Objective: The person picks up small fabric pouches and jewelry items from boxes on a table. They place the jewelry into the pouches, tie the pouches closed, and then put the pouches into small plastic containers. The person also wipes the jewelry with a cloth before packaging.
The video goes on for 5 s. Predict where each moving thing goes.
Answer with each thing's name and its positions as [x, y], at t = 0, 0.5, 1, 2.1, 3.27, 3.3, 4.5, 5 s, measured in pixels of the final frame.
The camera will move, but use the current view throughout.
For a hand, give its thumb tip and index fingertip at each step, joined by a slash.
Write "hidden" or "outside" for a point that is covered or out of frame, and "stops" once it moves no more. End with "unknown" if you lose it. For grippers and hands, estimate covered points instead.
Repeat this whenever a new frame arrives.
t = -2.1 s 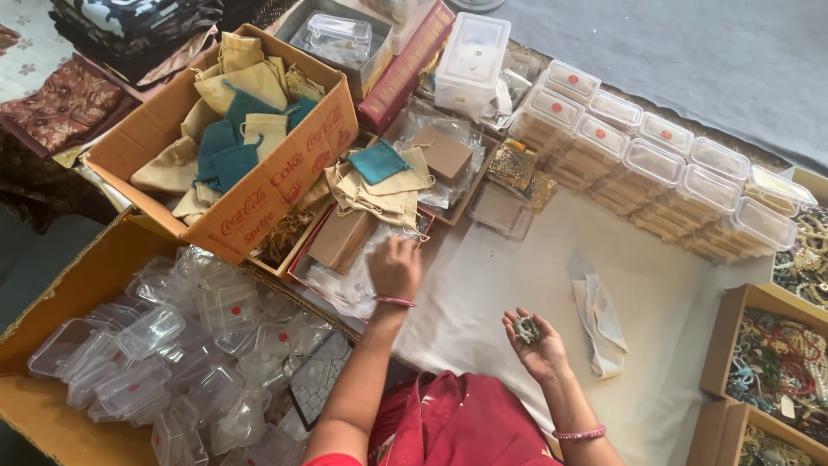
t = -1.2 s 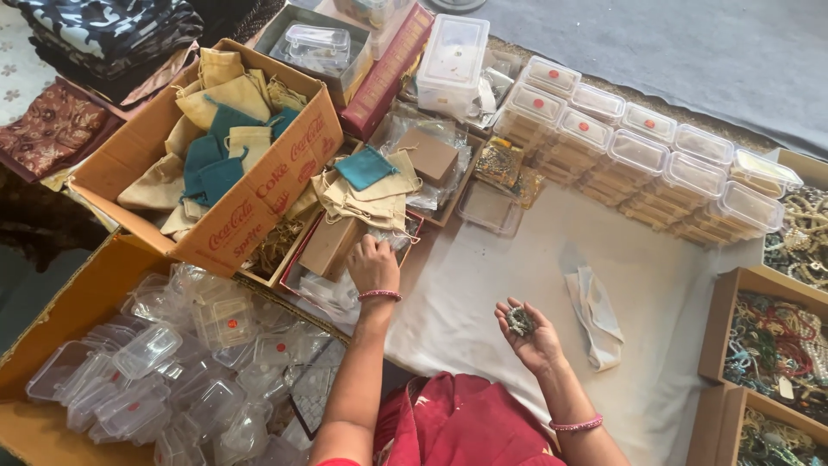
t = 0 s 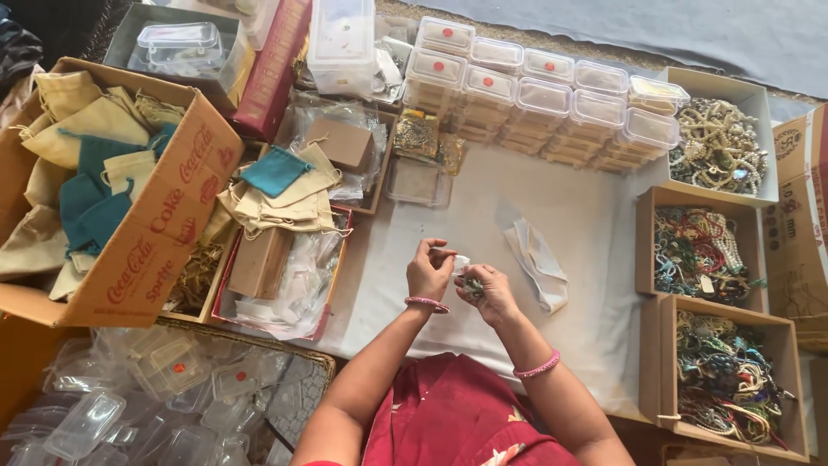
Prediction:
bundle of grey-green bead jewelry: [471, 287] [482, 286] [492, 243] [475, 246] [474, 260] [473, 262] [486, 278] [491, 274]
small clear plastic bag: [459, 264] [472, 268] [470, 260] [473, 246] [475, 256] [475, 259] [490, 276] [494, 272]
teal fabric pouch: [274, 171] [274, 171] [274, 171] [274, 171] [274, 171] [274, 171] [282, 123] [316, 134]
beige drawstring pouch: [304, 177] [304, 177] [304, 177] [304, 177] [304, 177] [304, 177] [311, 170] [451, 226]
left hand: [451, 256]/[444, 243] [483, 311]/[486, 247] [481, 271]/[471, 250] [489, 253]/[477, 233] [454, 259]/[445, 224] [447, 258]/[438, 226] [324, 195]/[316, 177] [434, 244]/[434, 246]
right hand: [469, 268]/[468, 267] [475, 267]/[473, 270] [480, 253]/[484, 239] [476, 235]/[475, 229] [490, 256]/[490, 251] [490, 256]/[491, 251] [503, 272]/[501, 273] [506, 272]/[506, 271]

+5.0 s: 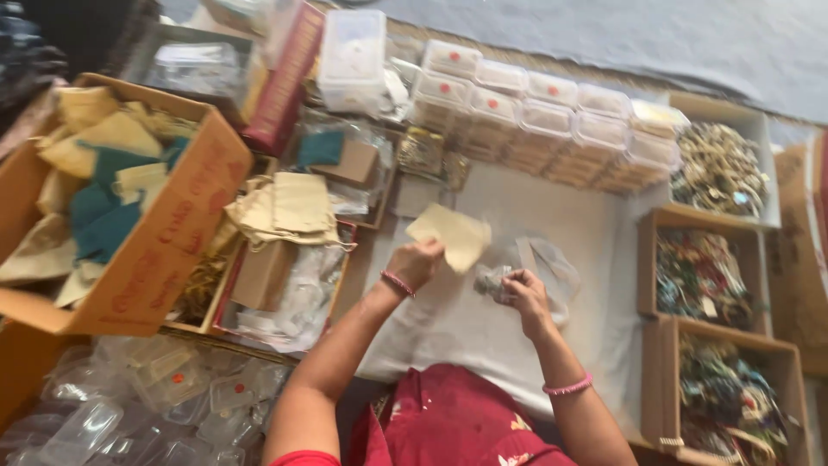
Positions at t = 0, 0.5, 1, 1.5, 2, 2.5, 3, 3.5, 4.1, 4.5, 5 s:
bundle of grey-green bead jewelry: [490, 282] [491, 302] [470, 290] [461, 289] hidden hidden hidden hidden hidden hidden hidden
small clear plastic bag: [493, 281] [493, 300] [471, 289] [462, 289] [461, 290] hidden hidden hidden hidden hidden hidden
beige drawstring pouch: [450, 236] [435, 256] [439, 253] [435, 253] [434, 254] [435, 254] [480, 256] [486, 254] [498, 247] [467, 276] [464, 264]
left hand: [434, 254]/[434, 255] [451, 287]/[448, 282] [453, 282]/[452, 279] [442, 281]/[448, 272] [446, 291]/[457, 275] [441, 291]/[452, 279] [465, 245]/[461, 243] [492, 226]/[487, 233] [496, 241]/[485, 235] [439, 303]/[444, 296] [459, 289]/[460, 281]
right hand: [505, 280]/[505, 279] [508, 302]/[506, 290] [479, 289]/[481, 283] [476, 293]/[477, 288] [464, 301]/[459, 296] [458, 283]/[465, 268] [499, 250]/[506, 255] [528, 235]/[525, 237] [518, 249]/[519, 240] [502, 311]/[496, 300] [473, 301]/[473, 299]

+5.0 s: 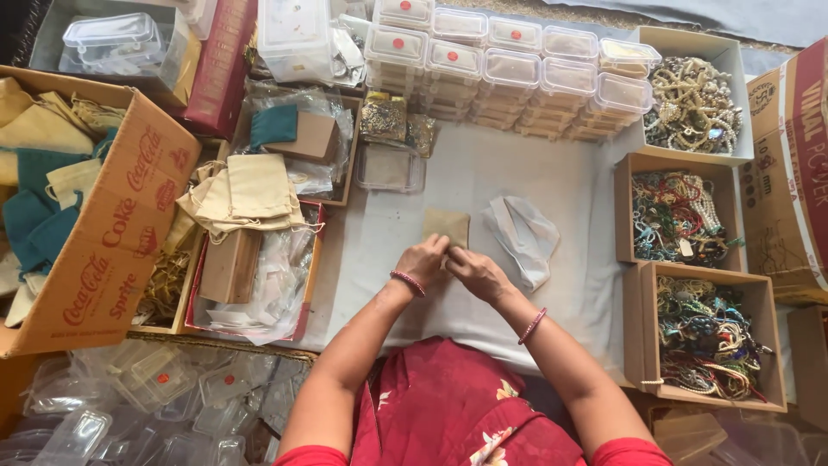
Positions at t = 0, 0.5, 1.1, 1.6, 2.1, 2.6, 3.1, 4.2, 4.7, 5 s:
beige drawstring pouch: [446, 230] [442, 237] [453, 263] [448, 251] [483, 234] [487, 225] [482, 235] [475, 236] [468, 245] [467, 251]
left hand: [441, 257]/[441, 249] [430, 270]/[433, 263] [441, 253]/[452, 237] [385, 261]/[380, 251] [171, 398]/[121, 425] [205, 397]/[137, 408] [171, 427]/[140, 443] [215, 390]/[181, 397] [227, 421]/[212, 405] [207, 401]/[180, 417]
right hand: [455, 269]/[455, 267] [457, 274]/[450, 261] [467, 251]/[466, 245] [452, 244]/[446, 236] [490, 228]/[481, 225] [494, 218]/[488, 219] [489, 227]/[483, 229] [483, 229]/[484, 228] [477, 237]/[474, 235] [474, 244]/[469, 243]

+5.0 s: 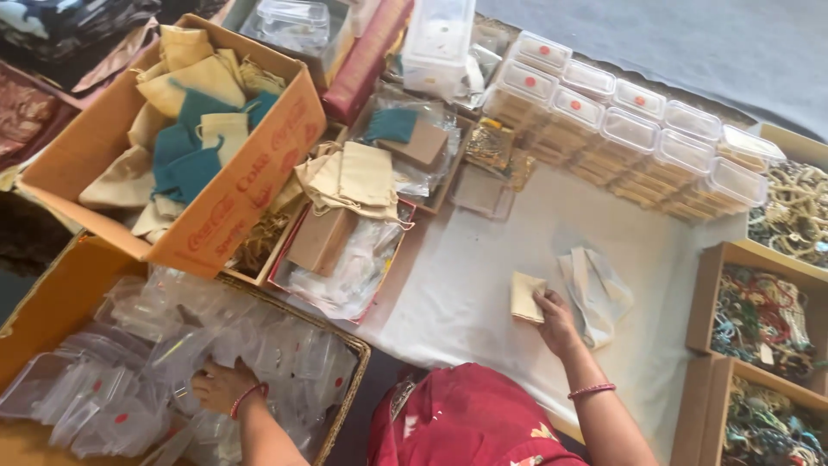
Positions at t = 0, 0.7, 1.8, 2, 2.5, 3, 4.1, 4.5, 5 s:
beige drawstring pouch: [528, 296] [525, 281] [498, 282] [498, 281] [505, 276] [508, 275] [508, 278] [500, 282] [610, 110]
clear plastic container with red sticker: hidden [193, 345] [501, 275] [504, 276] [509, 271] [511, 270] [510, 275] [502, 280] [612, 107]
left hand: [239, 357]/[211, 363] [228, 327]/[199, 323] [488, 297]/[483, 267] [487, 298]/[486, 258] [486, 294]/[488, 286] [498, 288]/[491, 280] [495, 302]/[506, 264] [493, 315]/[496, 250] [491, 290]/[485, 272]
right hand: [537, 292]/[531, 290] [535, 281]/[532, 276] [516, 289]/[511, 277] [507, 294]/[502, 284] [505, 300]/[510, 292] [509, 289]/[520, 278] [508, 305]/[520, 283] [497, 300]/[506, 257] [600, 132]/[627, 89]

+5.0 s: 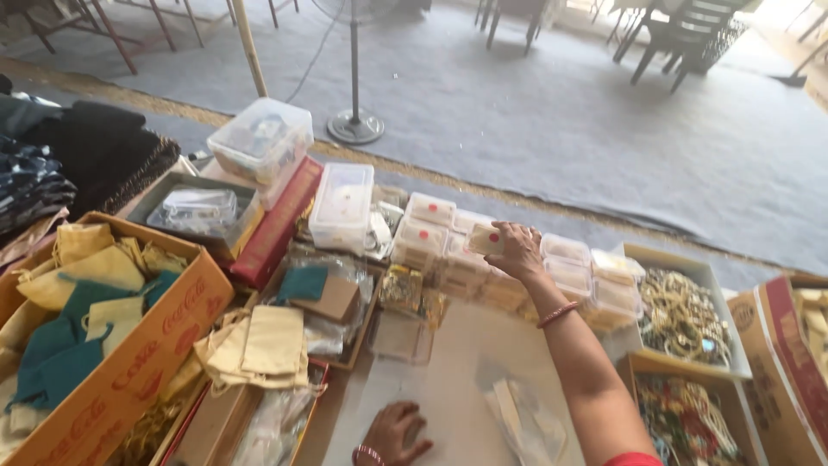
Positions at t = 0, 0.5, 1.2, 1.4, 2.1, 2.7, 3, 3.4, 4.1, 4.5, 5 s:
beige drawstring pouch: [488, 241] [474, 227] hidden hidden hidden hidden hidden hidden hidden hidden hidden
clear plastic container with red sticker: [488, 238] [474, 224] [478, 214] stops
dark green bead necklace: hidden hidden hidden hidden hidden hidden [624, 386] [662, 386] [477, 457] [472, 460] [456, 450]
left hand: [429, 441]/[420, 419] [417, 423]/[412, 418] [425, 434]/[422, 419] [423, 410]/[420, 400] [454, 459]/[446, 446] [466, 456]/[457, 446] [461, 458]/[453, 450] [455, 456]/[447, 447] [470, 458]/[461, 432] outside/[460, 454] [443, 426]/[440, 426]
right hand: [486, 260]/[495, 222] [476, 243]/[476, 215] outside/[563, 462] outside [661, 412]/[668, 406] [738, 359]/[736, 349] [635, 394]/[639, 388] [679, 379]/[683, 379] [631, 379]/[633, 368] [647, 405]/[653, 394] [632, 399]/[635, 394]

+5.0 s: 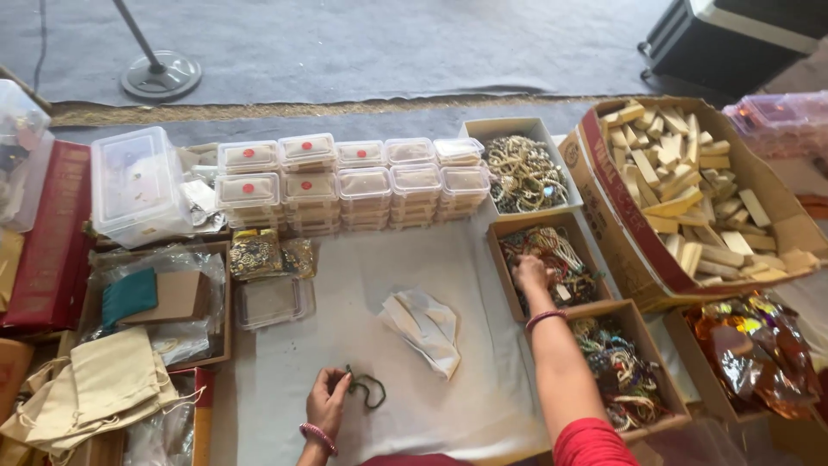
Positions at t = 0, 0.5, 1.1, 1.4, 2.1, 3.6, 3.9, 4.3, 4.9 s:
dark green bead necklace: [366, 388] [357, 379] [383, 351] [376, 356] [362, 363] [382, 337] [353, 355] [384, 332] [380, 333]
teal bead necklace: hidden [540, 248] [375, 405] [386, 381] [386, 370] [401, 339] [366, 358] [402, 335] [398, 334]
white wiping cloth: [422, 330] [422, 330] [422, 330] [422, 330] [409, 328] [345, 340] [393, 324] [340, 359] [330, 354]
left hand: [347, 374]/[345, 375] [326, 355]/[338, 341] [389, 357]/[377, 317] [378, 358]/[377, 327] [339, 377]/[331, 359] [335, 373]/[326, 362] stops
right hand: [513, 268]/[515, 262] [557, 226]/[555, 226] [398, 339]/[396, 331] [395, 360]/[384, 350] [413, 339]/[410, 314] [373, 364]/[342, 347] [414, 341]/[388, 326] [357, 380]/[327, 364] [363, 371]/[337, 359]

